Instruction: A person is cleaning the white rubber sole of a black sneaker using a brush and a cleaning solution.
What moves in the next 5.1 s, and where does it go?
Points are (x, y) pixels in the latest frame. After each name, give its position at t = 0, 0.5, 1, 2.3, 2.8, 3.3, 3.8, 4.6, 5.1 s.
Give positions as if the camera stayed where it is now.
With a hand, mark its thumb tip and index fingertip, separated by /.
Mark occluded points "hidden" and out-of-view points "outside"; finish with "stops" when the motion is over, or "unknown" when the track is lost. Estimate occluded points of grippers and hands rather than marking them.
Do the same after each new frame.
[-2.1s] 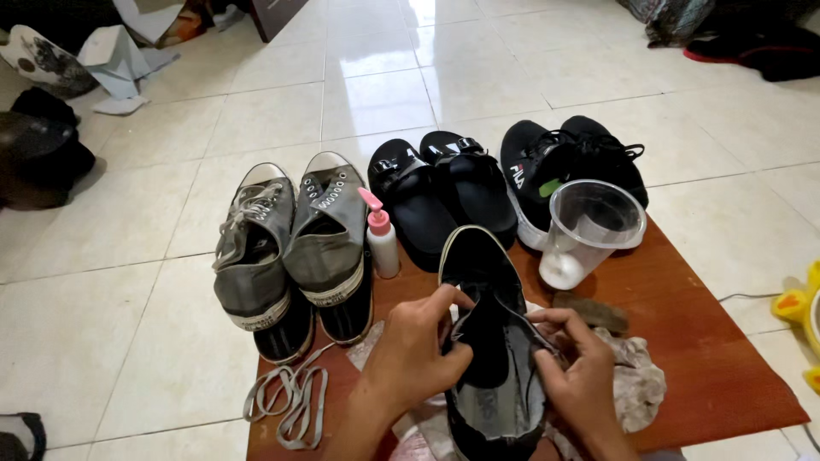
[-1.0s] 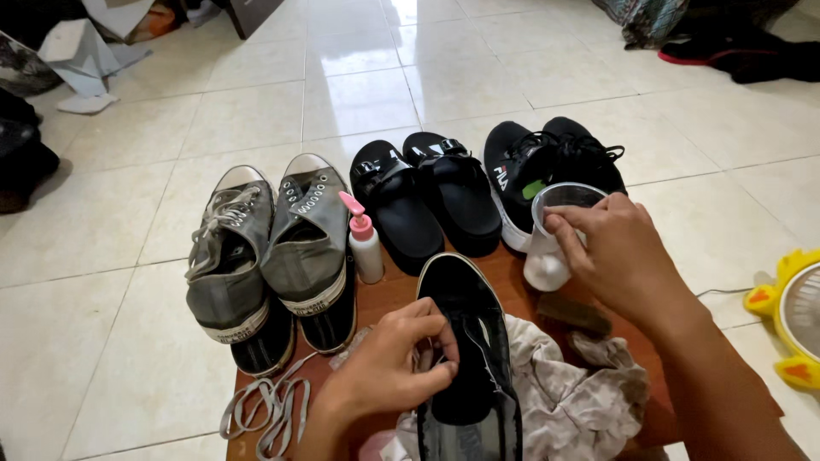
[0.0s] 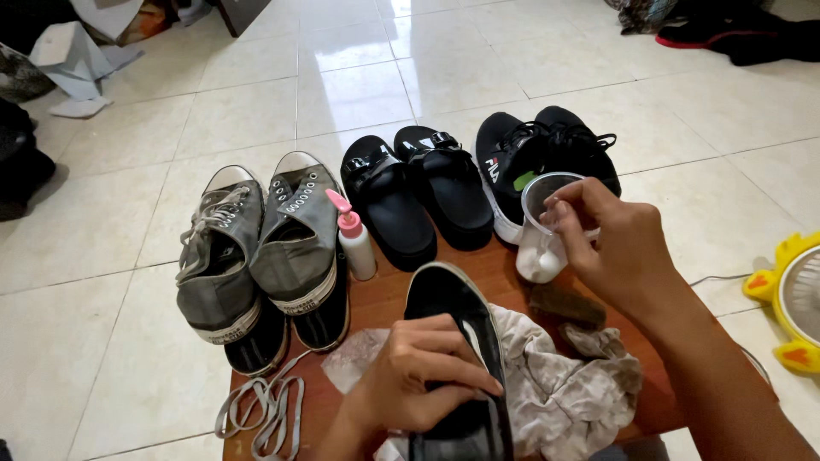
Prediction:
black sneaker with white stripes: (455, 369) (465, 377) (462, 375) (473, 373) (473, 373) (473, 373) (473, 373) (465, 371) (464, 361)
clear toothbrush: (573, 233) (564, 227) (642, 204) (585, 247) (607, 293) (638, 262) (642, 255) (619, 257) (529, 314)
clear plastic cup: (553, 228) (553, 228) (553, 228) (567, 227) (593, 268) (565, 235) (558, 220) stops
left hand: (492, 383)/(501, 391) (433, 297)/(438, 283) (431, 296)/(421, 274) (543, 268)/(543, 230) (560, 287)/(566, 279) (534, 261)/(538, 249) (524, 255)/(524, 199) (440, 292)/(432, 275) (443, 293)/(443, 265)
right hand: (557, 209)/(553, 203) (548, 217)/(549, 218) (712, 193)/(698, 187) (563, 260)/(557, 234) (586, 303)/(576, 280) (644, 269)/(648, 251) (685, 278)/(675, 273) (644, 301)/(642, 264) (543, 324)/(531, 284)

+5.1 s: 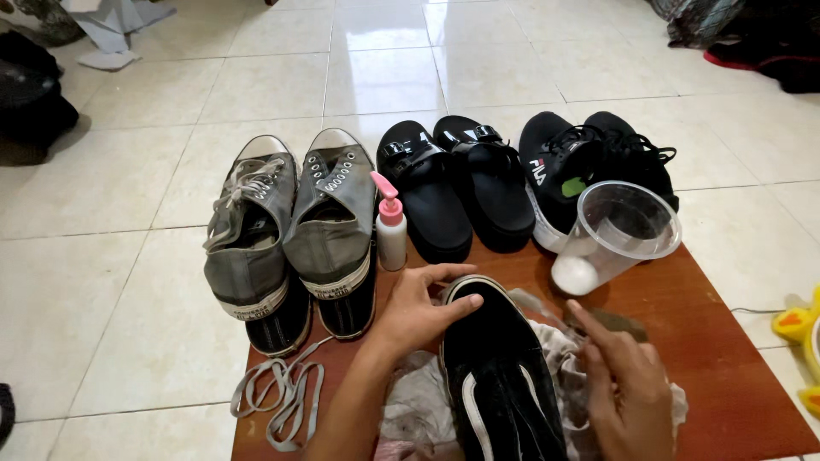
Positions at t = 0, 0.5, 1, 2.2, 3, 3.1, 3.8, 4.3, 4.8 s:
clear toothbrush: (573, 336) (544, 327) (541, 322) (573, 349) (556, 344) (564, 362) (541, 333) (545, 332) (538, 326)
right hand: (587, 349)/(579, 304) (568, 348)/(539, 302) (561, 329)/(534, 294) (592, 366)/(574, 329) (578, 375)/(555, 326) (601, 396)/(569, 349) (570, 361)/(536, 308) (572, 361)/(538, 311) (557, 340)/(533, 304)

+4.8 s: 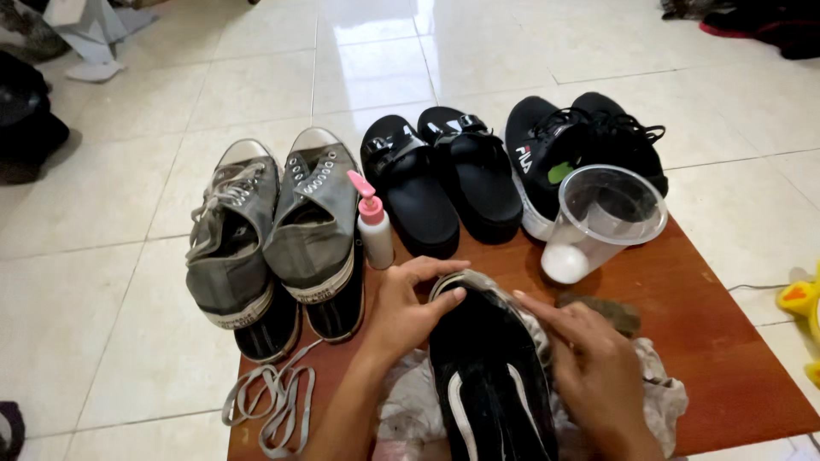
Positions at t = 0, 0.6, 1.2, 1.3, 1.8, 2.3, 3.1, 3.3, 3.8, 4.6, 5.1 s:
clear toothbrush: (528, 314) (519, 320) (533, 329) (544, 343) (550, 352) (557, 365) (549, 361) (552, 366) (540, 354) (556, 377) (549, 346)
left hand: (465, 293)/(469, 264) (461, 287)/(467, 274) (477, 310)/(477, 270) stops
right hand: (547, 327)/(521, 292) (540, 338)/(511, 297) (555, 357)/(528, 306) (583, 383)/(550, 326) (587, 389)/(551, 335) (593, 397)/(565, 352) (574, 394)/(552, 345) (579, 405)/(559, 355) (557, 383)/(542, 339) (587, 404)/(563, 360) (577, 378)/(549, 328)

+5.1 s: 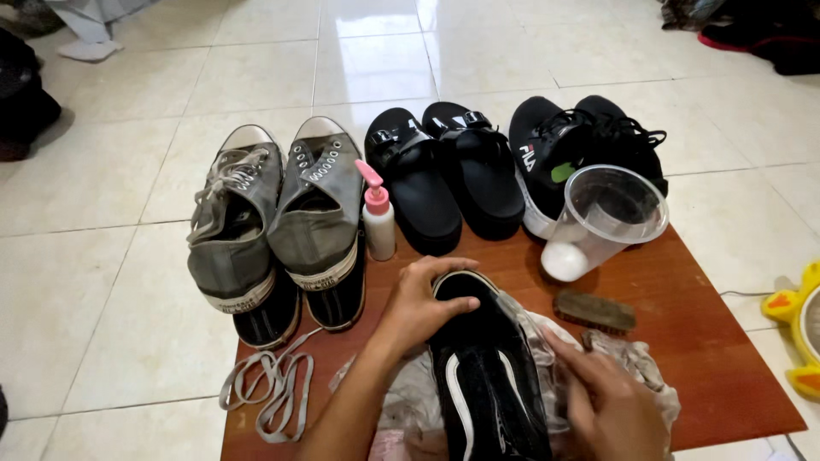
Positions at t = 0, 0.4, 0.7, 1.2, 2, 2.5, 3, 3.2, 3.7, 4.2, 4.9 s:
black sneaker with white stripes: (487, 369) (485, 367) (484, 371) (470, 363) (483, 348) stops
clear toothbrush: (547, 343) (528, 324) (527, 333) (542, 360) (538, 349) (541, 344) (540, 350) (538, 349) (537, 352) (542, 371) (537, 384)
left hand: (475, 304)/(476, 265) (475, 305)/(475, 266) (473, 303)/(473, 266) (451, 268)/(445, 239) (462, 256)/(443, 223) (449, 262)/(436, 228) (478, 286)/(458, 236) (477, 287)/(457, 236) (473, 285)/(457, 235) stops
right hand: (573, 376)/(547, 326) (553, 345)/(523, 302) (549, 357)/(522, 309) (565, 393)/(547, 345) (558, 376)/(546, 333) (555, 373)/(541, 331) (563, 388)/(542, 340) (556, 380)/(543, 337) (560, 388)/(544, 341) (562, 404)/(541, 358) (550, 406)/(540, 375)

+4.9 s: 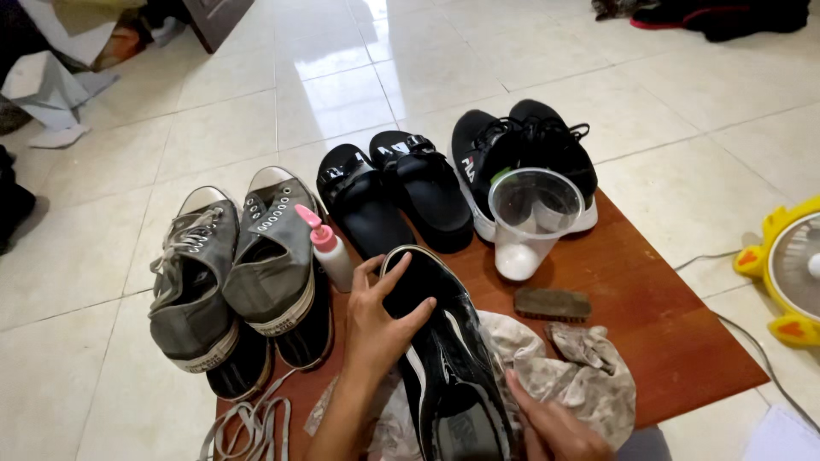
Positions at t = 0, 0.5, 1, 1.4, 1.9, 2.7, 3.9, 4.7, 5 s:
black sneaker with white stripes: (448, 356) (449, 360) (446, 364) (444, 366) (446, 368) (453, 370) (460, 374) (455, 369) (453, 371)
clear toothbrush: (511, 384) (507, 391) (501, 399) (499, 393) (498, 392) (528, 441) (522, 423) (501, 439) (508, 396)
left hand: (430, 300)/(409, 255) (430, 300)/(410, 256) (427, 301)/(407, 257) (426, 303)/(406, 259) (429, 302)/(409, 260) (483, 387)/(486, 398) (482, 376)/(461, 406) (464, 374)/(462, 396) (463, 380)/(465, 394)
right hand: (527, 404)/(511, 375) (526, 418)/(504, 376) (521, 433)/(504, 388) (510, 415)/(500, 378) (514, 419)/(499, 372) (545, 455)/(526, 417) (542, 445)/(523, 404) outside/(505, 422) (522, 414)/(509, 377)

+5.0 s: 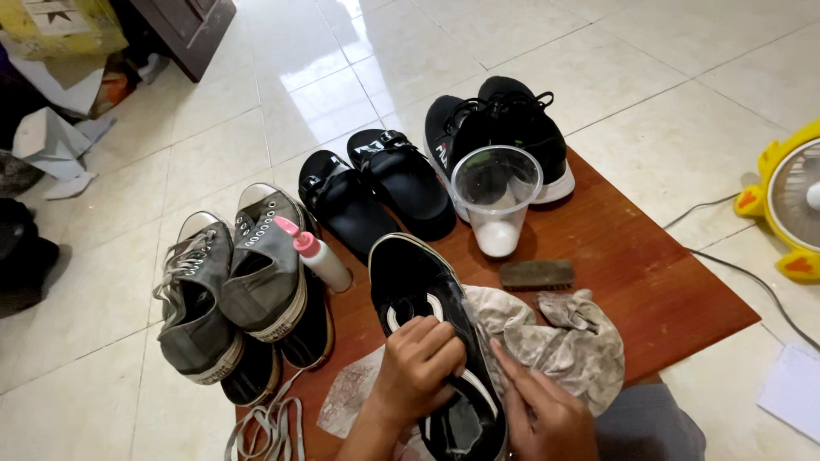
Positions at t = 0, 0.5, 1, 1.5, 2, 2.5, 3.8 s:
clear toothbrush: (496, 364) (495, 362) (510, 396) (518, 423) (521, 421) (519, 435) (519, 457)
left hand: (446, 353)/(448, 366) (448, 354)/(452, 366) (447, 350)/(450, 364) (448, 402)/(466, 396) (514, 423)/(473, 419) (479, 422)/(475, 437) (485, 395)/(471, 433)
right hand: (512, 378)/(494, 346) (508, 378)/(494, 340) (524, 416)/(509, 380) (527, 446)/(508, 409) (528, 450)/(518, 419) outside/(523, 436) outside/(518, 453)

